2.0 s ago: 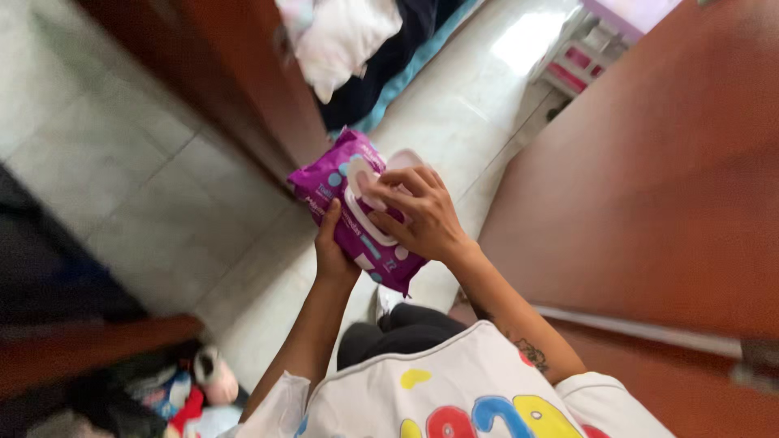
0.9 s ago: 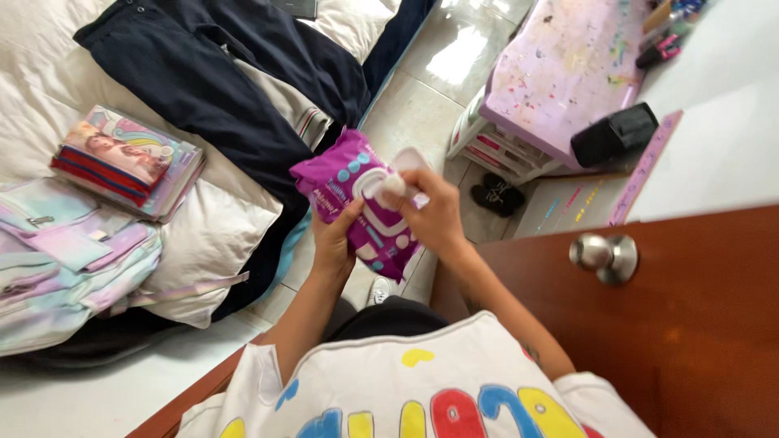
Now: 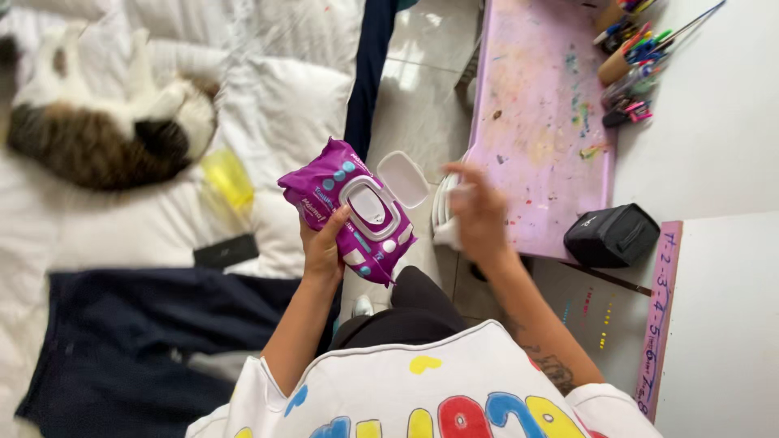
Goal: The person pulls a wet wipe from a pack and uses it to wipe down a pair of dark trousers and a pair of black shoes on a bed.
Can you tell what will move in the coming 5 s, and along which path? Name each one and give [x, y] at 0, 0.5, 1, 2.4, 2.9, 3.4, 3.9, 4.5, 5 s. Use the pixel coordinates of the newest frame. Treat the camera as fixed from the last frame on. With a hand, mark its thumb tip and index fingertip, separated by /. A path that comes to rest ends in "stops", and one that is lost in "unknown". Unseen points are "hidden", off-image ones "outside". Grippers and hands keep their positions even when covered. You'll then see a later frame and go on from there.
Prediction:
purple wet wipes pack: [349, 211] [410, 41] outside [538, 12] stops
white wet wipe: [449, 219] [502, 8] hidden [525, 2] [539, 14] [398, 155] [357, 374] outside [171, 423]
dark navy trousers: [140, 347] [140, 347] [140, 347] [140, 347] [140, 347] [140, 347] [140, 347] [151, 370] [122, 404]
left hand: [348, 210]/[324, 185] outside outside outside [541, 10]/[537, 16] [415, 141]/[411, 157] [360, 379]/[360, 385] outside [179, 419]/[164, 423]
right hand: [452, 190]/[448, 171] outside outside [553, 2]/[545, 26] [554, 22]/[549, 45] [397, 160]/[395, 173] [299, 326]/[308, 332] [221, 368]/[231, 361] [202, 373]/[203, 393]

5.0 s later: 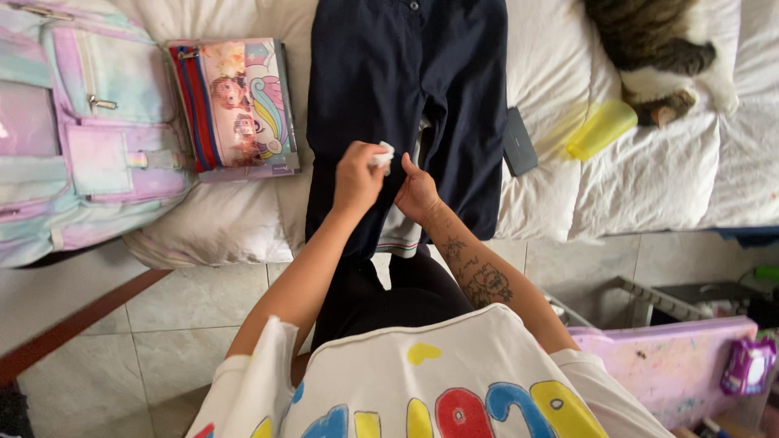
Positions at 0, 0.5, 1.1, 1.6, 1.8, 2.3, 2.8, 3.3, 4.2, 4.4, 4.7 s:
white wet wipe: [382, 156] [391, 162] [391, 158] [381, 151] [382, 156] [367, 199] [322, 170] [341, 127] [285, 182] [281, 169] [371, 176]
dark navy trousers: [408, 103] [408, 102] [409, 97] [407, 102] [405, 106] [407, 109] [404, 114] [412, 118] [378, 206] [383, 217] [411, 230]
left hand: [386, 161]/[384, 149] [384, 166]/[391, 160] [382, 159]/[387, 156] [379, 155]/[382, 146] [377, 158]/[383, 153] [360, 204]/[365, 193] [320, 165]/[314, 157] [343, 121]/[340, 119] [291, 175]/[287, 165] [273, 153]/[266, 141] [381, 180]/[366, 158]
right hand: [407, 152]/[382, 156] [411, 152]/[386, 156] [411, 151]/[386, 154] [406, 150]/[381, 155] [407, 150]/[384, 154] [409, 155]/[389, 155] [413, 167]/[403, 166] [423, 190]/[434, 179] [357, 136]/[352, 146] [388, 132]/[363, 141] [391, 128]/[363, 151]

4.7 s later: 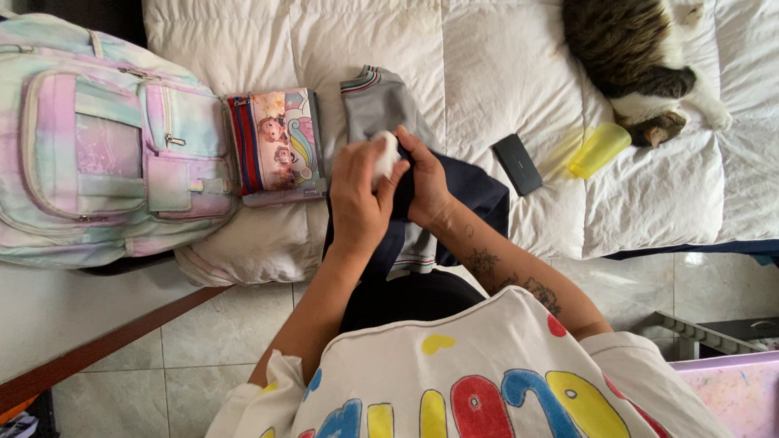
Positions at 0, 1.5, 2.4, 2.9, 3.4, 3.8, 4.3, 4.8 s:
white wet wipe: [385, 156] [345, 178] [396, 175] [361, 210] [293, 154] [329, 248] [296, 286] [310, 244]
dark navy trousers: [420, 209] [397, 215] [408, 225] [403, 230] [393, 154] [401, 141] [396, 159] [400, 162]
left hand: [392, 160]/[381, 141] [346, 183]/[354, 166] [382, 185]/[392, 170] [375, 209]/[373, 204] [291, 147]/[286, 141] [334, 243]/[328, 244] [301, 283]/[295, 283] [314, 240]/[303, 238]
right hand: [403, 131]/[381, 149] [406, 140]/[385, 155] [399, 140]/[381, 155] [389, 204]/[395, 181] [374, 46]/outside [474, 209]/[510, 191] [485, 236]/[495, 235] [503, 248]/[509, 246]

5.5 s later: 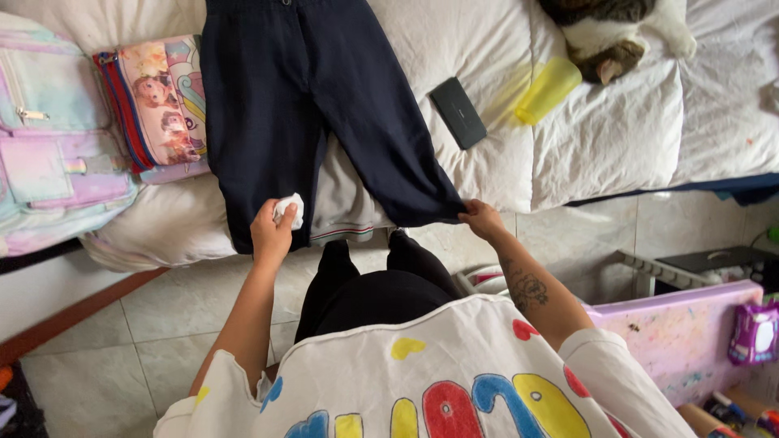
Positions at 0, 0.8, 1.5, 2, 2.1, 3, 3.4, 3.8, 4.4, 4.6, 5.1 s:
white wet wipe: [290, 211] [244, 248] [261, 246] [265, 273] [261, 279] [257, 238] [309, 178] [302, 175] [266, 236] [268, 263] [315, 323]
dark navy trousers: [319, 109] [319, 113] [332, 121] [331, 126] [327, 129] [337, 131] [337, 122] [336, 121] [339, 146] [346, 138] [329, 157]
left hand: [293, 205]/[283, 204] [245, 243]/[240, 242] [261, 234]/[259, 231] [249, 254]/[253, 251] [240, 259]/[245, 254] [238, 235]/[241, 228] [307, 195]/[307, 187] [305, 190]/[303, 184] [254, 234]/[253, 227] [255, 259]/[256, 254] [319, 332]/[318, 325]
right hand: [458, 216]/[462, 205] [440, 184]/[452, 174] [467, 226]/[458, 231] [464, 226]/[473, 220] [457, 227]/[473, 215] [329, 180]/[312, 189] [338, 179]/[314, 189] [338, 170]/[315, 186] [348, 119]/[331, 119] [355, 206]/[363, 197] [331, 188]/[316, 203]

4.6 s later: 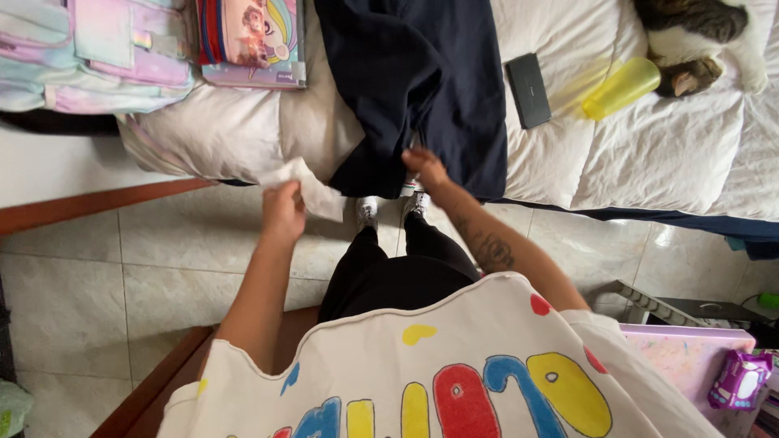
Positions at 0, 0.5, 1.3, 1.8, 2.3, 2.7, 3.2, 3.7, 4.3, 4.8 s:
white wet wipe: [308, 190] [342, 260] [308, 111] [408, 192] [367, 141] [382, 141] [285, 206] [347, 162] [422, 160] [429, 121]
dark navy trousers: [414, 85] [410, 87] [407, 90] [413, 90] [417, 82] [413, 77] [404, 83] [420, 92] [415, 77] [406, 64]
left hand: [297, 182]/[298, 177] [345, 269]/[344, 263] [309, 99]/[307, 88] [394, 173]/[409, 152] [343, 154]/[367, 130] [358, 148]/[378, 123] [288, 202]/[291, 192] [346, 159]/[351, 149] [419, 160]/[430, 146] [414, 117]/[425, 95]
right hand: [406, 156]/[411, 152] [405, 118]/[384, 131] [431, 142]/[398, 146] [445, 142]/[398, 153] [423, 161]/[381, 159] [415, 147]/[372, 152] [480, 195]/[500, 186] [469, 153]/[452, 151] [455, 170]/[432, 168] [486, 204]/[485, 180]

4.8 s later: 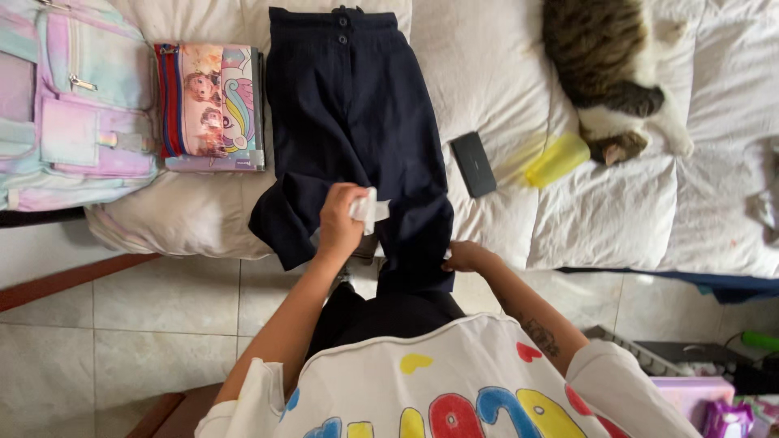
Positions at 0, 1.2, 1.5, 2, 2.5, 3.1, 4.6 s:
white wet wipe: [369, 211] [371, 135] [362, 138] [414, 58] [299, 43] [436, 167] [303, 4]
dark navy trousers: [359, 146] [359, 124] [357, 126] [400, 142] [376, 157] [408, 214] [419, 191]
left hand: [355, 206]/[361, 190] [373, 142]/[373, 136] [356, 146]/[356, 130] [404, 56]/[407, 54] [321, 35]/[316, 37] [417, 162]/[424, 158] [355, 61]/[333, 14]
right hand: [444, 270]/[443, 246] [406, 100]/[426, 75] [385, 66]/[371, 76] [447, 103]/[403, 100] [468, 149]/[405, 126] [438, 190]/[413, 178] [506, 168]/[490, 150]

